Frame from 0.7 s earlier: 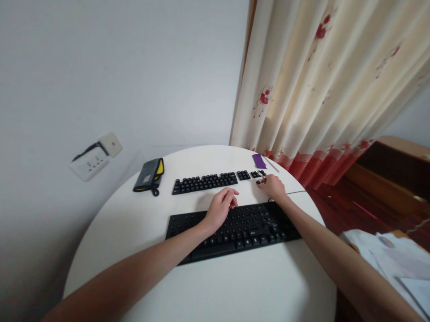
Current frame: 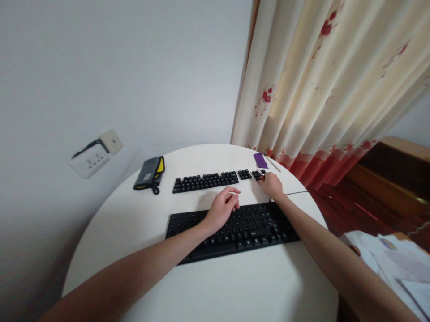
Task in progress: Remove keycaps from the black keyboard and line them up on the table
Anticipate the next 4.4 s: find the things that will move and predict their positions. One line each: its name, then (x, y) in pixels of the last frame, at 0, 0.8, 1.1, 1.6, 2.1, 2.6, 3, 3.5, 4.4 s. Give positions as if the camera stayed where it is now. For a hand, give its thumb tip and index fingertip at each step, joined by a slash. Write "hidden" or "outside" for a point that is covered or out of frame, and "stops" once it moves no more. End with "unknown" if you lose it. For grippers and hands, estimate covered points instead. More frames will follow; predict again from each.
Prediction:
wire keycap puller: (264, 175) (287, 166) (305, 192) (309, 205) (309, 207) (301, 193) (261, 195) (261, 201) (275, 201)
black keycap: hidden hidden hidden hidden hidden (289, 206) (246, 202) stops
left hand: (239, 196)/(240, 194) (238, 195)/(240, 193) (239, 196)/(241, 193) (239, 196)/(241, 193) (240, 197)/(242, 195) (245, 199)/(245, 201) (247, 201)/(249, 197) (251, 207)/(247, 202) (245, 201)/(245, 198)
right hand: (260, 182)/(261, 180) (281, 166)/(273, 171) (302, 184)/(293, 194) (295, 204)/(294, 214) (298, 203)/(296, 215) (290, 187)/(286, 201) (255, 189)/(251, 199) (255, 197)/(248, 205) (270, 193)/(259, 194)

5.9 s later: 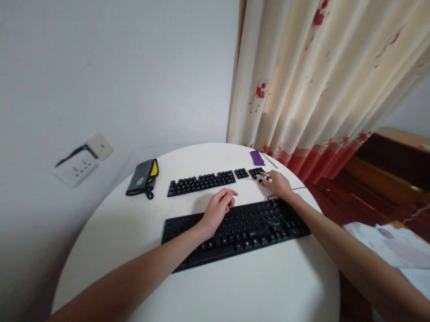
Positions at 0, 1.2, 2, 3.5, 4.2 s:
wire keycap puller: (267, 176) (265, 171) (317, 199) (316, 203) (260, 182)
black keycap: hidden hidden hidden (303, 215) (242, 196)
left hand: (234, 193)/(238, 197) (232, 191)/(238, 197) (233, 192)/(238, 196) (233, 193)/(238, 198) (241, 199)/(244, 192)
right hand: (262, 183)/(263, 178) (262, 176)/(262, 177) (303, 197)/(302, 207) (306, 198)/(301, 210) (251, 178)/(248, 191)

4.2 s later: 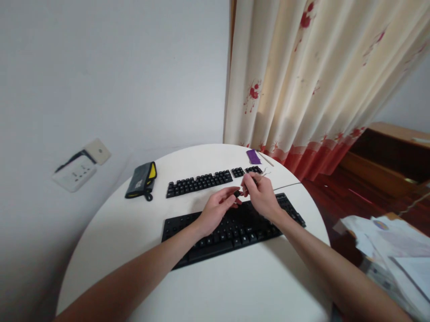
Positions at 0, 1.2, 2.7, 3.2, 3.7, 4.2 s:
wire keycap puller: (255, 179) (256, 191) (245, 194) (267, 175) stops
black keycap: (238, 193) (238, 197) (235, 193) (262, 179) stops
left hand: (237, 197)/(241, 190) (240, 201)/(241, 195) (236, 197)/(234, 190) (229, 189)/(231, 192) stops
right hand: (245, 175)/(243, 188) (247, 187)/(244, 198) (237, 197)/(230, 194) (265, 180)/(264, 179) stops

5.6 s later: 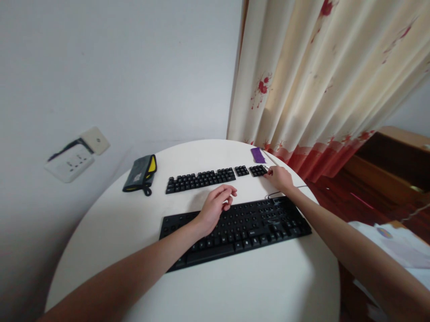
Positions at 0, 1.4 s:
wire keycap puller: (269, 170) (267, 161)
right hand: (265, 175)/(269, 177) (266, 164)/(262, 163)

